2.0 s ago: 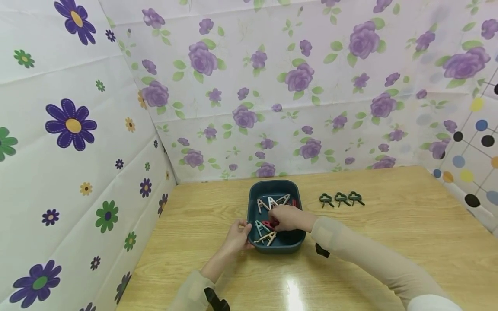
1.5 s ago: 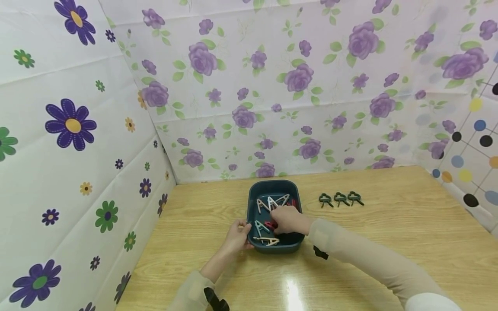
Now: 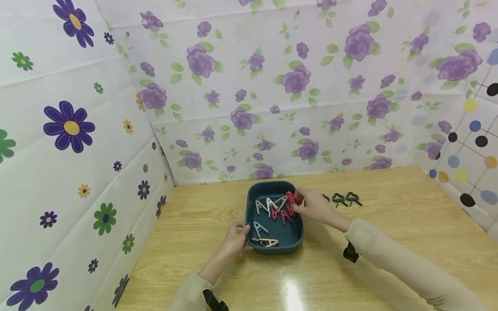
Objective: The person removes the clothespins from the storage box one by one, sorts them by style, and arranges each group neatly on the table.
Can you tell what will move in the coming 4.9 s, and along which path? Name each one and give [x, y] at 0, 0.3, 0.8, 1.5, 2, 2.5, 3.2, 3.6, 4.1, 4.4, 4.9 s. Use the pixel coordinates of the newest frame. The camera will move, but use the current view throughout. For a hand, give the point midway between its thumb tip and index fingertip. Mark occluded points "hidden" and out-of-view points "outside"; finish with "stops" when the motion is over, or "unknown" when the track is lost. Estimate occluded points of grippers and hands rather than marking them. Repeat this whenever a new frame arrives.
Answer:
red clothespin: [293, 199] [302, 200] [314, 208] [327, 216] [328, 215] [327, 216] [329, 222] stops
right hand: [290, 203] [299, 205] [310, 210] [323, 218] [324, 219] [322, 216] [321, 204] [314, 199] [306, 196] [299, 197] [290, 196]

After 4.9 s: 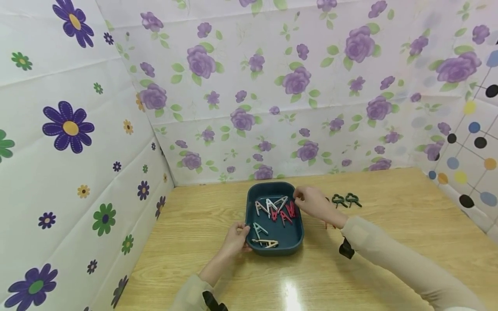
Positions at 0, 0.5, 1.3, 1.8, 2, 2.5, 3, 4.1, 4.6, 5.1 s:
red clothespin: [292, 209] [292, 209] [288, 216] [286, 217] [285, 217] [284, 213] [289, 209] [308, 210] [326, 214] [339, 218]
right hand: [290, 197] [281, 200] [284, 210] [283, 215] [283, 215] [279, 213] [281, 210] [305, 207] [323, 215] [338, 224]

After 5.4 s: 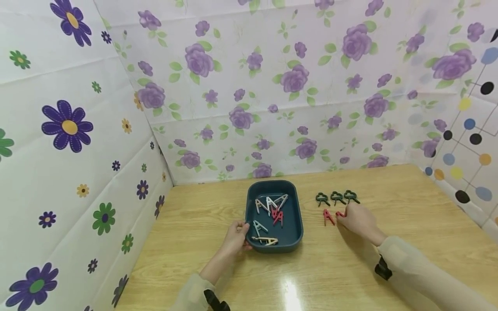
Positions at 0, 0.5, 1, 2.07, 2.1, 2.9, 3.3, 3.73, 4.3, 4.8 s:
right hand: [338, 218] [334, 214] [332, 211] [318, 198] [316, 197] [290, 196] [278, 206] [272, 218] [276, 225] [274, 219]

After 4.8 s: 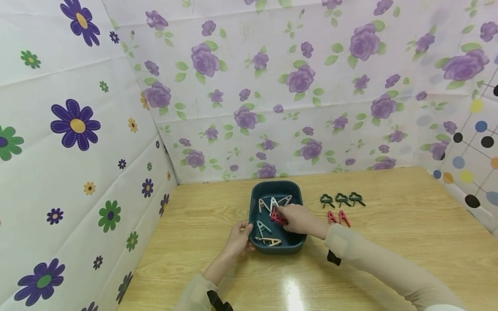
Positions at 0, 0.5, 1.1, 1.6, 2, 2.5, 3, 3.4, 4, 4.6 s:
red clothespin: [279, 219] [281, 211] [283, 208] [289, 204] [298, 203] [314, 207] [325, 209] [335, 205] [349, 211] [353, 216]
right hand: [277, 220] [278, 213] [282, 208] [286, 206] [295, 204] [310, 209] [320, 210] [332, 208] [345, 214] [348, 214]

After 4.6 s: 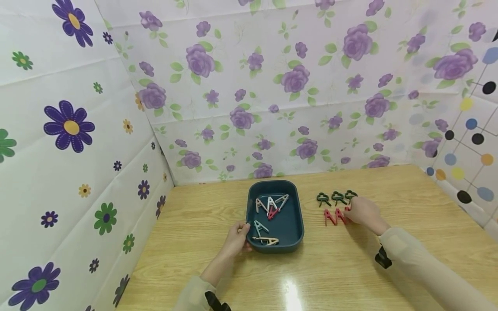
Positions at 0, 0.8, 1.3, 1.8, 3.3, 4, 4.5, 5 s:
right hand: [344, 212] [343, 208] [330, 202] [310, 198] [279, 199] [269, 212] [274, 218] [274, 212]

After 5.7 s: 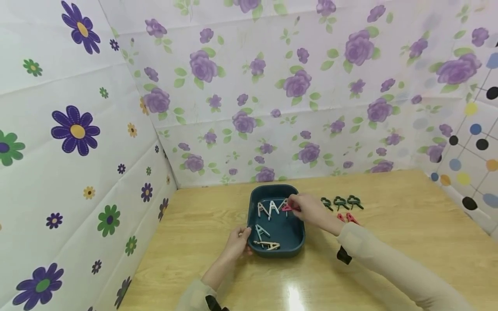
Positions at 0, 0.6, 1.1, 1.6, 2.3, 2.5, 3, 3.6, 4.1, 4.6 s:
red clothespin: [289, 208] [316, 208] [332, 211] [347, 212] [362, 215] [362, 216] [362, 217] hidden hidden [363, 218]
right hand: [286, 207] [312, 207] [328, 211] [342, 217] [358, 218] [359, 218] [357, 217] [347, 212] [326, 210] [312, 208]

